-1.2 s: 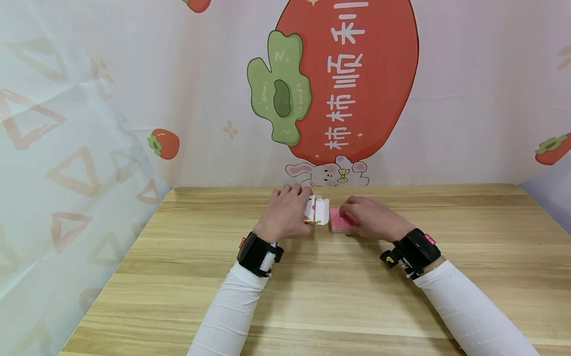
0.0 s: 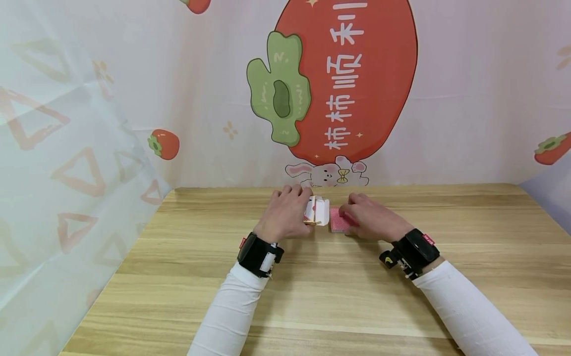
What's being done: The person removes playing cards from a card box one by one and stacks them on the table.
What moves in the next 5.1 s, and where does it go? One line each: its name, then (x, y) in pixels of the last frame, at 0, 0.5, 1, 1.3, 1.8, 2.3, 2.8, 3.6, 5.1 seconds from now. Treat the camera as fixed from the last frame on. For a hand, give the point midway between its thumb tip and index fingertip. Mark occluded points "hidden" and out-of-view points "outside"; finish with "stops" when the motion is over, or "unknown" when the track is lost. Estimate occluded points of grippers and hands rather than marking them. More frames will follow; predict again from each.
left hand: (305, 211) (305, 211) (305, 211) (306, 211) (308, 213) (313, 215) (315, 218) (314, 218) (306, 226)
right hand: (339, 226) (338, 228) (339, 226) (338, 220) (325, 216) (323, 218) (326, 220) (325, 220) (328, 225)

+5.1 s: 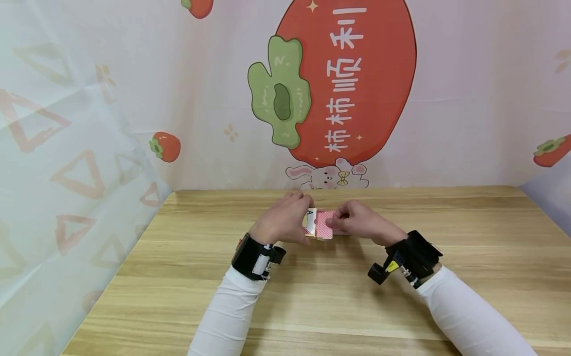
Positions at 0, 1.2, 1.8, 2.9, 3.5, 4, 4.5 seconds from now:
right hand: (328, 227) (319, 235) (318, 234) (316, 234) (318, 235) stops

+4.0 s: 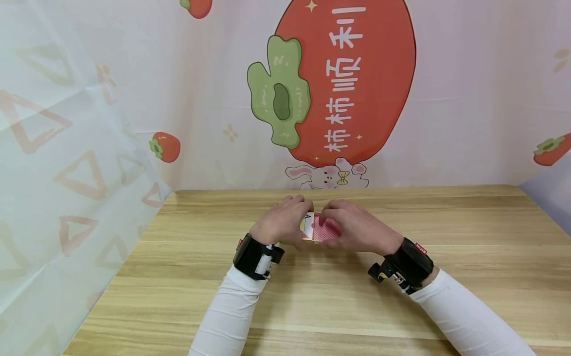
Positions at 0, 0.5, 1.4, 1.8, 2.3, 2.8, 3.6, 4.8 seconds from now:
red-backed playing card: (327, 227) (327, 228) (337, 222) (343, 209) (345, 210) (345, 217) stops
right hand: (318, 237) (320, 237) (336, 230) (339, 218) (344, 220) (343, 224) stops

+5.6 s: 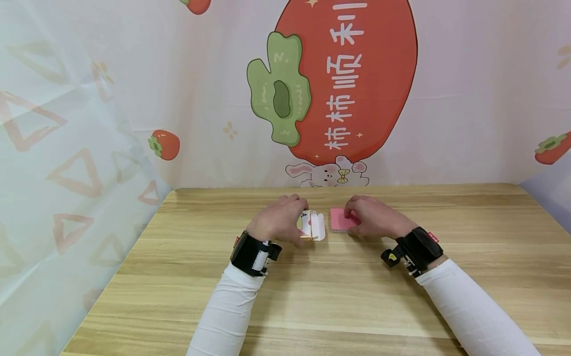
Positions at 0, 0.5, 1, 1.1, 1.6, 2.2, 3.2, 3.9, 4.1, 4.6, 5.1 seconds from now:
right hand: (343, 227) (343, 228) (343, 228) (343, 228) (343, 228) (340, 223) (316, 230) (319, 231) (319, 231) (319, 228) (322, 225)

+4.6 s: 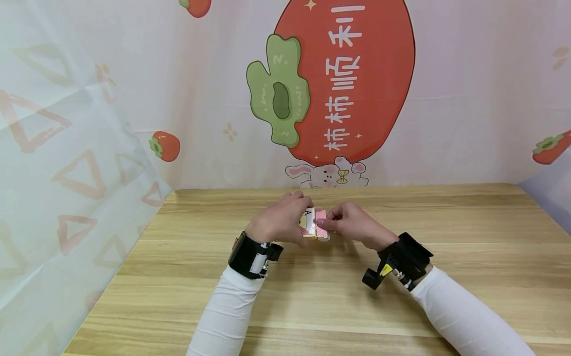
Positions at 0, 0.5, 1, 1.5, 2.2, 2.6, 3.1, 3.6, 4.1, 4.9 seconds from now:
right hand: (318, 228) (321, 225) (329, 223) (333, 216) (319, 229) (319, 231) (318, 232) (317, 233) (320, 236) (320, 237)

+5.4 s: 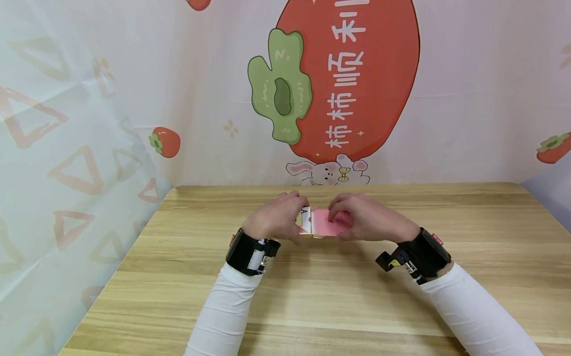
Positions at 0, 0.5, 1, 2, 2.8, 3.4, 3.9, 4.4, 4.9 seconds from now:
red-backed playing card: (331, 222) (344, 209) (348, 209) (346, 215) stops
right hand: (329, 233) (341, 219) (345, 217) (345, 225) stops

